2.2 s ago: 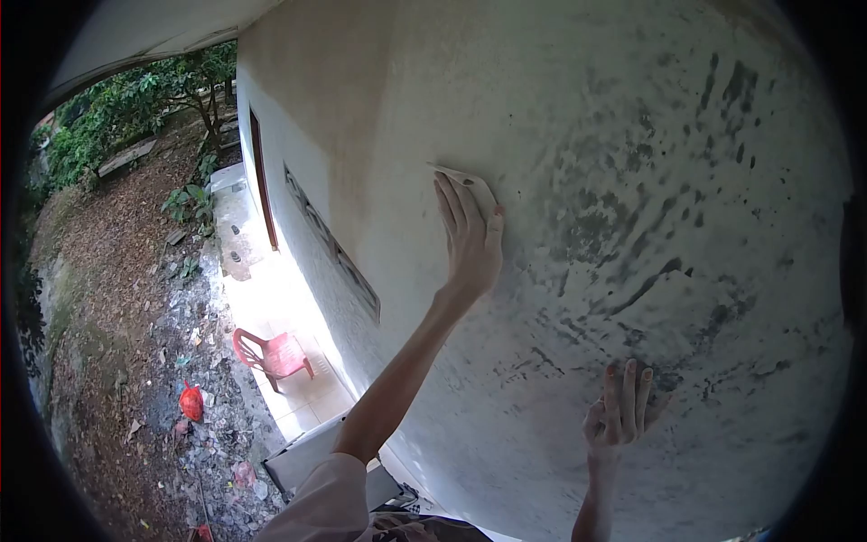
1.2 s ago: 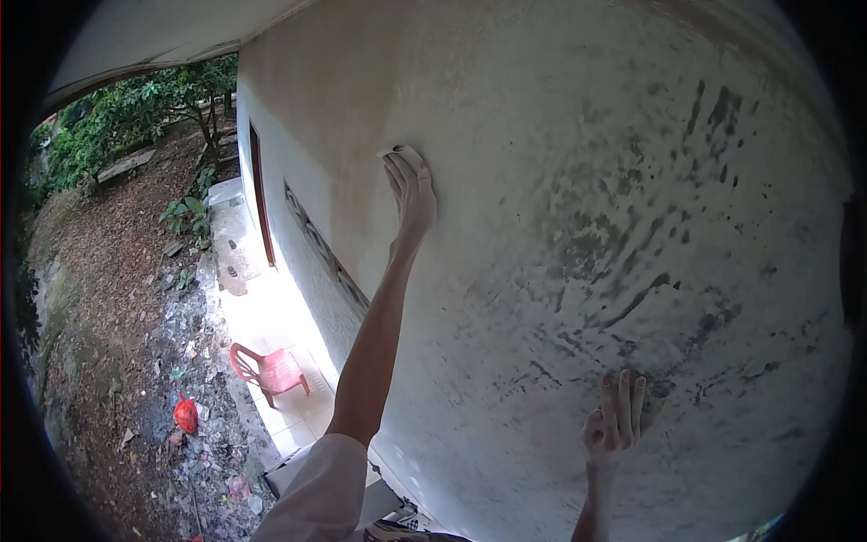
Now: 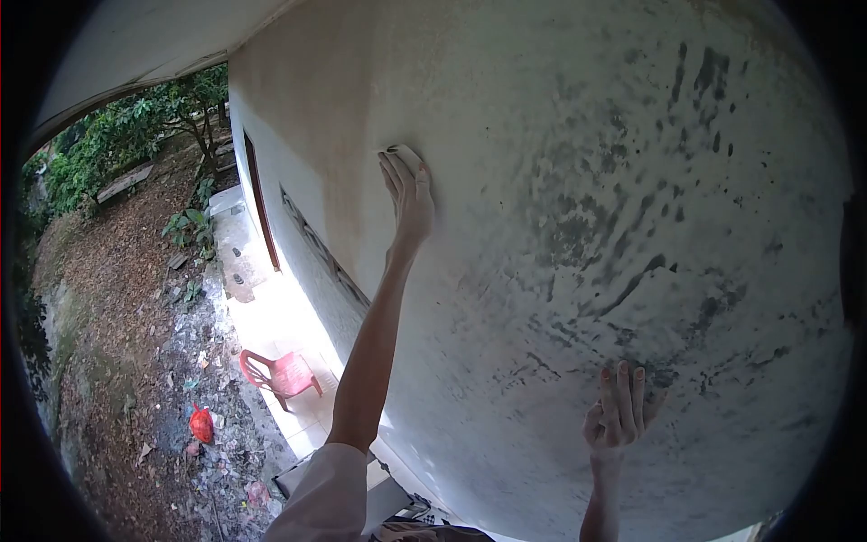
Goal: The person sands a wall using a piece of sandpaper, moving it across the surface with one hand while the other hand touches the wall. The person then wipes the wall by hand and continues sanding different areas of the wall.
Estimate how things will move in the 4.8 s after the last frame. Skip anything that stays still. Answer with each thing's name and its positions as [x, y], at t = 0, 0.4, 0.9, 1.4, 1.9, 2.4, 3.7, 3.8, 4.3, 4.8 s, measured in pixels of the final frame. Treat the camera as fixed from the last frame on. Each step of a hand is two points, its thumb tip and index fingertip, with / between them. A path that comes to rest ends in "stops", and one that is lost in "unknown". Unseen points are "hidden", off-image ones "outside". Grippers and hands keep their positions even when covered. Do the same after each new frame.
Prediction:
folded piece of sandpaper: [405, 161] [491, 228] [405, 158] [384, 132] [445, 182] [460, 189] [513, 203] [494, 168] [516, 148] [461, 85]
left hand: [423, 164]/[387, 153] [519, 254]/[477, 210] [423, 162]/[390, 151] [403, 132]/[371, 126] [471, 197]/[429, 167] [483, 205]/[442, 170] [541, 239]/[499, 181] [523, 199]/[475, 149] [545, 174]/[494, 129] [481, 97]/[448, 77]

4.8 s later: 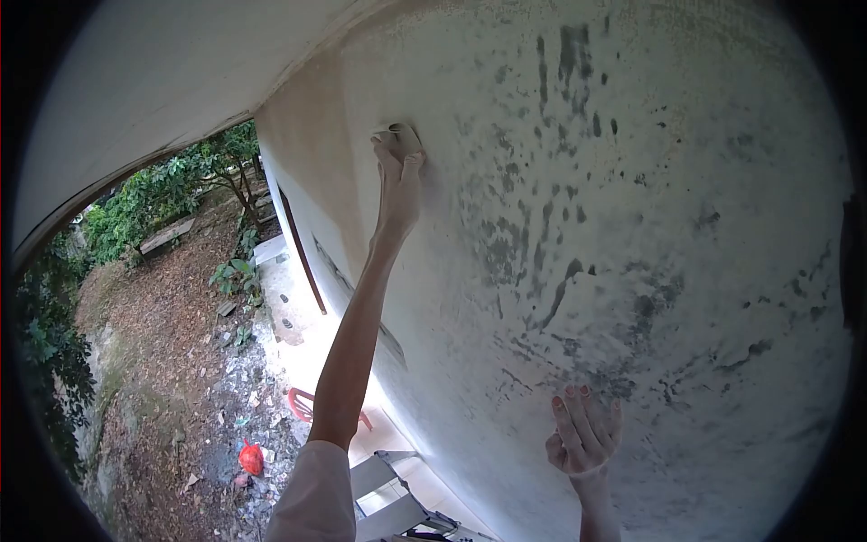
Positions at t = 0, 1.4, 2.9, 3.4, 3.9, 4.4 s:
folded piece of sandpaper: [400, 141] [385, 95] [353, 77] [351, 93] [384, 185] [358, 122]
left hand: [414, 149]/[392, 135] [402, 77]/[372, 67] [370, 68]/[351, 46] [365, 87]/[349, 65] [403, 191]/[382, 156] [374, 124]/[358, 95]
right hand: [571, 429]/[557, 400] [569, 425]/[559, 398] [557, 421]/[555, 397] [547, 417]/[540, 390] stops

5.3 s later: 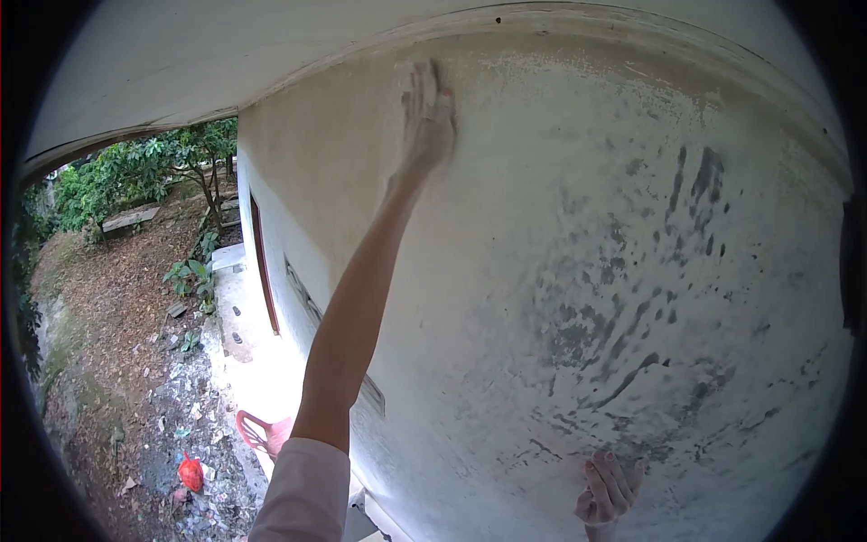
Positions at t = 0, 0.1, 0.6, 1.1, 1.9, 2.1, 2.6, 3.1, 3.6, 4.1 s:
folded piece of sandpaper: [424, 93] [391, 88] [440, 102] [440, 227] [439, 133] [457, 205] [429, 215] [370, 315] [373, 324] [387, 331]
left hand: [446, 91]/[425, 61] [410, 77]/[390, 61] [464, 105]/[445, 66] [464, 236]/[448, 190] [466, 136]/[443, 95] [487, 212]/[463, 164] [453, 222]/[431, 183] [379, 305]/[361, 299] [376, 310]/[360, 310] [392, 316]/[373, 319]

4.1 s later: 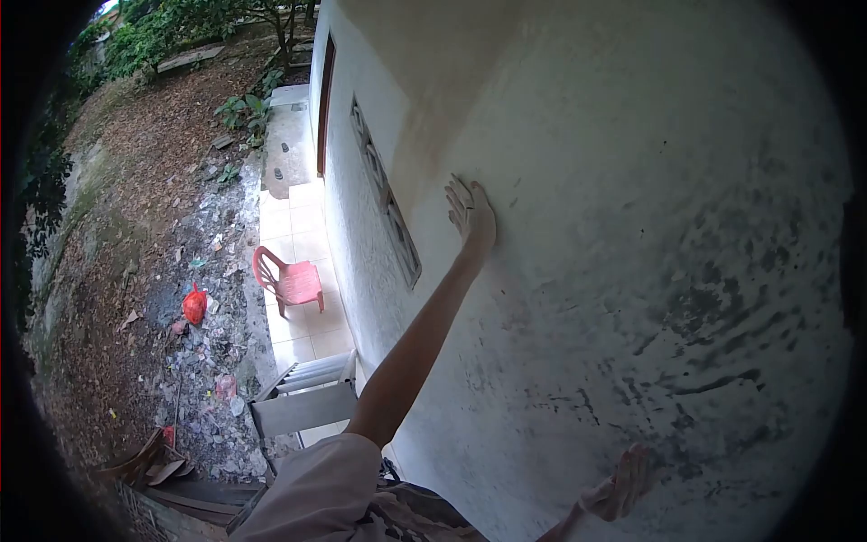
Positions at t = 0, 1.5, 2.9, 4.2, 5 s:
folded piece of sandpaper: [462, 198] hidden [410, 241] [453, 280] [444, 215]
right hand: [619, 481]/[629, 450] [592, 426]/[610, 402] [586, 425]/[606, 402] [585, 426]/[600, 402] [591, 430]/[596, 408]

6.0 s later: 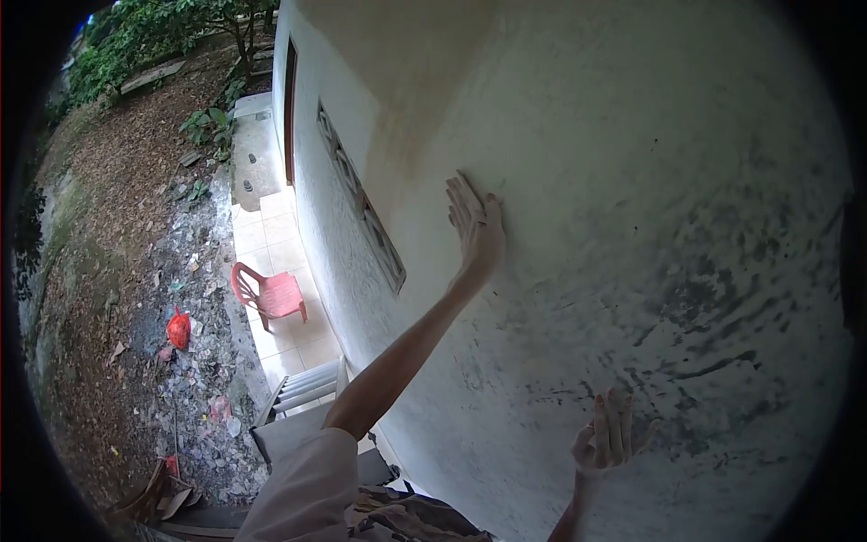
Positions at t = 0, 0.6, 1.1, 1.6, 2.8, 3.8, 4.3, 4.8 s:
folded piece of sandpaper: [469, 201] [501, 207] [592, 136] [669, 78] [820, 243] [746, 360] [622, 394] [660, 396]
left hand: [491, 195]/[455, 175] [527, 210]/[492, 172] [619, 158]/[606, 91] [704, 109]/[683, 35] unknown
right hand: [598, 420]/[597, 398] [630, 442]/[633, 420] [626, 443]/[631, 419] [627, 444]/[631, 420] [673, 469]/[681, 448] [677, 476]/[683, 455] [679, 480]/[682, 454] [672, 476]/[677, 450]

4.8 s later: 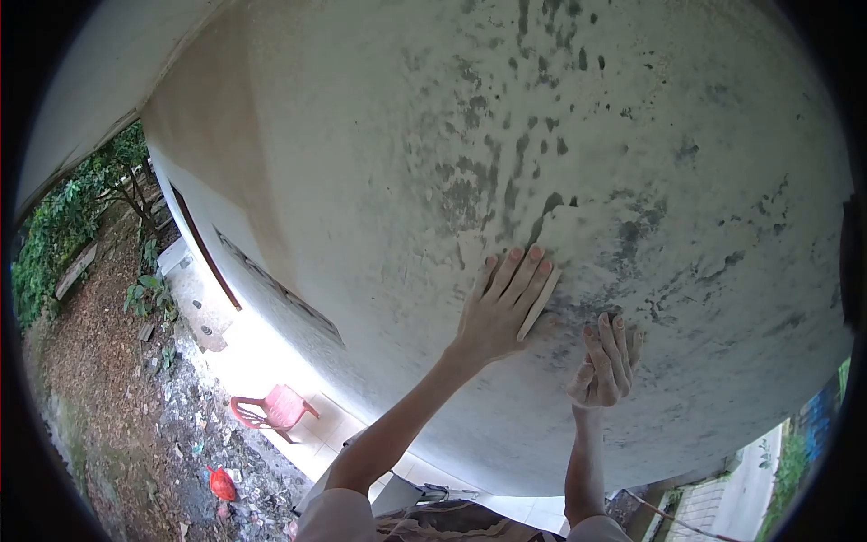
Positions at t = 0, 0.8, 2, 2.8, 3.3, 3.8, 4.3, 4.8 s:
folded piece of sandpaper: [526, 294] [496, 359] [421, 314] [313, 269] [307, 247] [302, 228] [310, 206] [329, 208]
left hand: [555, 319]/[545, 262] [524, 368]/[496, 334] [451, 305]/[400, 291] [326, 258]/[300, 255] [318, 234]/[292, 235] [309, 211]/[287, 221] [318, 190]/[291, 194] [348, 196]/[309, 187]
right hand: [594, 357]/[587, 329] [575, 365]/[566, 341] [573, 367]/[568, 341] [565, 367]/[565, 339] [563, 366]/[565, 339] [562, 367]/[564, 338] [563, 368]/[563, 339] [517, 337]/[528, 302]

